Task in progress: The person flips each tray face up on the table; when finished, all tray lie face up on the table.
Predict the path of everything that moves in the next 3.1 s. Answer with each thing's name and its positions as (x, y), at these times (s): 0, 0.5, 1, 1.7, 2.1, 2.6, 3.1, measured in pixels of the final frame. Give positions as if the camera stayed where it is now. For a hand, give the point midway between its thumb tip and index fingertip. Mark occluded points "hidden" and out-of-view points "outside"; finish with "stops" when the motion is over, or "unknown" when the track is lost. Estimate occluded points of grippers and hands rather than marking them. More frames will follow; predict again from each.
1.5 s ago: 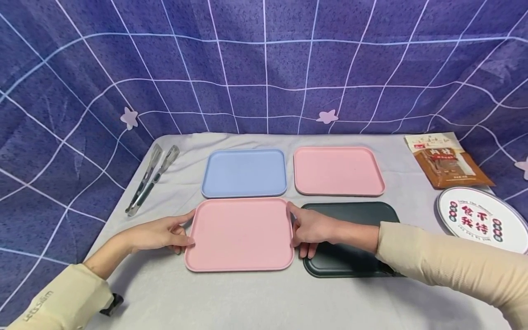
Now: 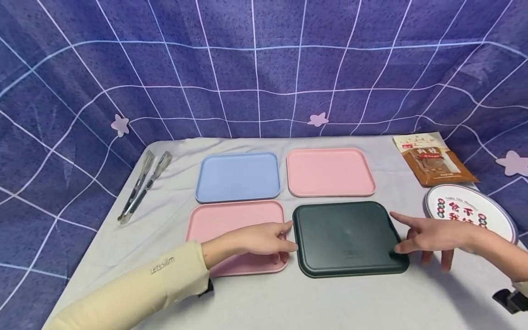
dark green tray: (350, 238) (349, 238) (348, 237) (351, 229) (357, 221) (358, 215) (358, 214)
left hand: (289, 234) (291, 243) (290, 244) (298, 228) (314, 213) (322, 198) (328, 200)
right hand: (389, 229) (387, 229) (387, 229) (390, 230) (391, 231) (390, 230) (386, 206)

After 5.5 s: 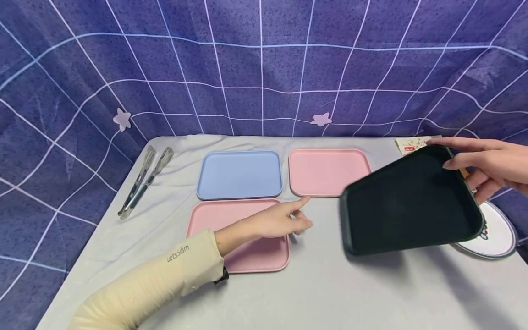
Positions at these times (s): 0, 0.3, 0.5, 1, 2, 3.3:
dark green tray: (410, 204) (386, 209) (376, 216) (359, 221) (349, 234) (349, 233)
left hand: (306, 209) (300, 205) (299, 209) (293, 211) (291, 219) (293, 217)
right hand: (432, 150) (421, 165) (412, 177) (392, 195) (386, 220) (387, 222)

